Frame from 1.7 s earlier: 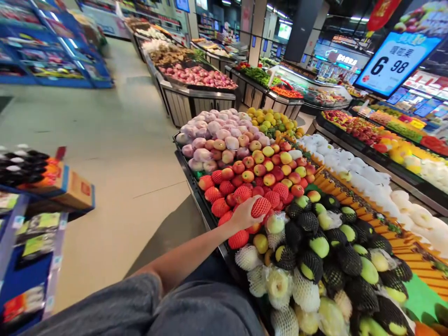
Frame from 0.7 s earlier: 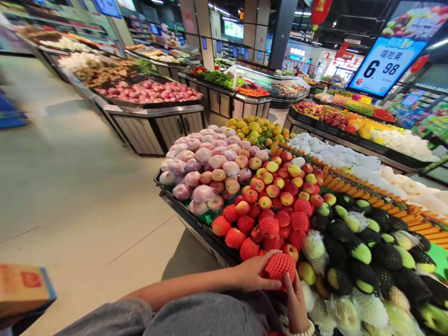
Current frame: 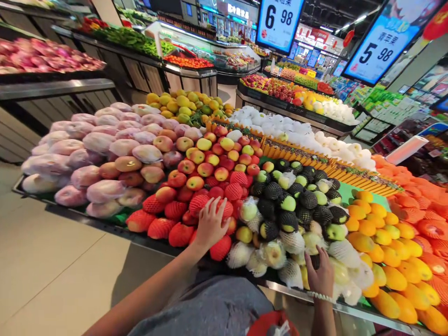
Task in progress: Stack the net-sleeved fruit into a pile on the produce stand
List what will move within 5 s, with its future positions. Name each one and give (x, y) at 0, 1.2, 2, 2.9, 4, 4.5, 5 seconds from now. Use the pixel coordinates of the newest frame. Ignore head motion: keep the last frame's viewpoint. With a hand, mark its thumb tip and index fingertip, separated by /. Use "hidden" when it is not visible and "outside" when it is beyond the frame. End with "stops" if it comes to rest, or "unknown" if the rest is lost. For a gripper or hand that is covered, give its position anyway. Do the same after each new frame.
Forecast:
green apple: (288, 222) (303, 230) (309, 248) (298, 225) (291, 222) stops
black foam net sleeve: (288, 221) (302, 229) (269, 232) (271, 226) (302, 267) (302, 267) (336, 242)
pale green apple in clear plastic wrap: (273, 253) (273, 253) (273, 253) (273, 253) (273, 251) (280, 240) (280, 246)
left hand: (229, 216)/(228, 200) (300, 237)/(300, 220) (268, 224)/(266, 223) (273, 229)/(266, 216) (262, 262)/(277, 242) (283, 250)/(275, 228) (277, 239)/(277, 236)
right hand: (306, 253)/(315, 245) (316, 261)/(311, 251) (305, 258)/(310, 239) (315, 244)/(314, 232) (285, 223)/(289, 212) (302, 237)/(301, 224) (339, 243)/(338, 234)

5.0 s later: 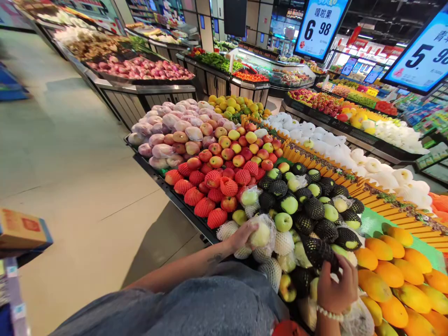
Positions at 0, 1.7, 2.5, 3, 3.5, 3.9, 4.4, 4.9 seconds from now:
black foam net sleeve: (322, 254) hidden outside stops
yellow-green apple: hidden (269, 221) (294, 256) (274, 229) (267, 224) stops
black foam net sleeve: hidden (267, 221) (297, 259) (352, 275) (407, 291) stops
pale green apple in clear plastic wrap: (260, 233) (259, 243) stops
left hand: (260, 226)/(264, 228) (270, 231)/(274, 212) (288, 264)/(290, 246) (276, 241)/(272, 220) (265, 231)/(268, 217) (267, 235)/(269, 219) (265, 235)/(271, 219) (268, 208)/(269, 196)
right hand: (327, 257)/(331, 250) (376, 271)/(423, 287) unknown

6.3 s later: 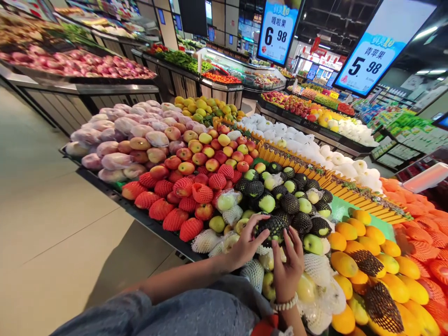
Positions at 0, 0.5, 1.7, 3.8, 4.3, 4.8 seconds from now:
green apple: (272, 230) (265, 257) (249, 229) hidden hidden hidden
black foam net sleeve: (272, 228) (265, 241) (312, 250) hidden hidden hidden
black foam net sleeve: hidden hidden hidden (184, 213) (141, 138) (171, 143)
left hand: (266, 228)/(268, 218) (264, 237)/(262, 236) (255, 236)/(259, 223) (175, 194)/(189, 203) (148, 140)/(119, 136) (170, 144)/(169, 138)
right hand: (275, 244)/(281, 230) (254, 266)/(271, 239) (306, 251)/(316, 242) (189, 232)/(195, 209) (247, 237)/(265, 231) (255, 220)/(271, 220)

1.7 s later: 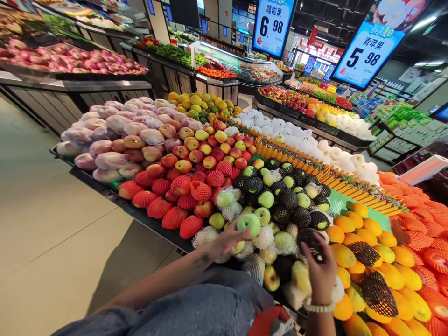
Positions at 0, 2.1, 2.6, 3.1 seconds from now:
black foam net sleeve: hidden (182, 211) (134, 136) (166, 141)
left hand: (254, 231)/(258, 219) (173, 193)/(188, 201) (142, 138)/(110, 134) (165, 142)/(164, 135)
right hand: (305, 245)/(314, 236) (188, 230)/(193, 207) (246, 233)/(265, 226) (254, 216)/(270, 216)

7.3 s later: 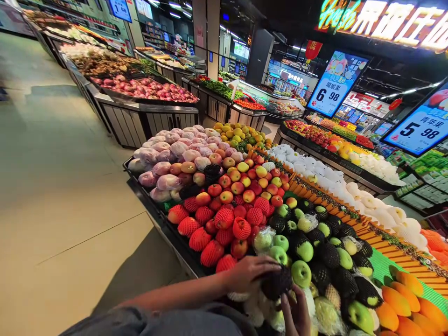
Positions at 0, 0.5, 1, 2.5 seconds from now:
black foam net sleeve: (277, 282) (197, 146) hidden (221, 168)
green apple: (277, 284) (275, 258) stops
left hand: (267, 295)/(285, 276) (204, 161)/(197, 148) unknown
right hand: (281, 296)/(283, 283) (311, 326)/(311, 327) outside outside/(336, 298)

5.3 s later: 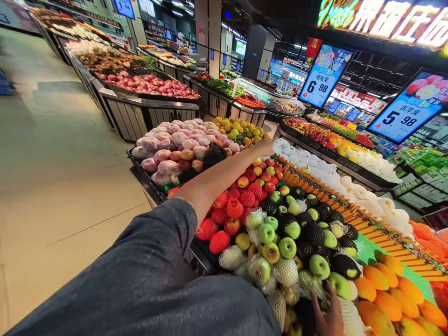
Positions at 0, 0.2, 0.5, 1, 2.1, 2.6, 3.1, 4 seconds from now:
pale green apple in clear plastic wrap: (260, 270) (260, 270) (260, 270) (262, 274) (253, 256) (260, 255) (263, 246) (263, 251)
left hand: (278, 148)/(273, 143) (263, 194)/(262, 192) (267, 249)/(275, 235) (260, 281)/(268, 269) (254, 274)/(254, 250) (252, 241)/(260, 263) (258, 237)/(263, 250) (260, 261)/(267, 243)
right hand: (311, 293)/(324, 282) (300, 293)/(308, 283) (301, 290)/(298, 294) (310, 293)/(308, 297) (277, 278)/(282, 265) (271, 266)/(269, 262) (305, 273)/(297, 273) (289, 268)/(286, 274)

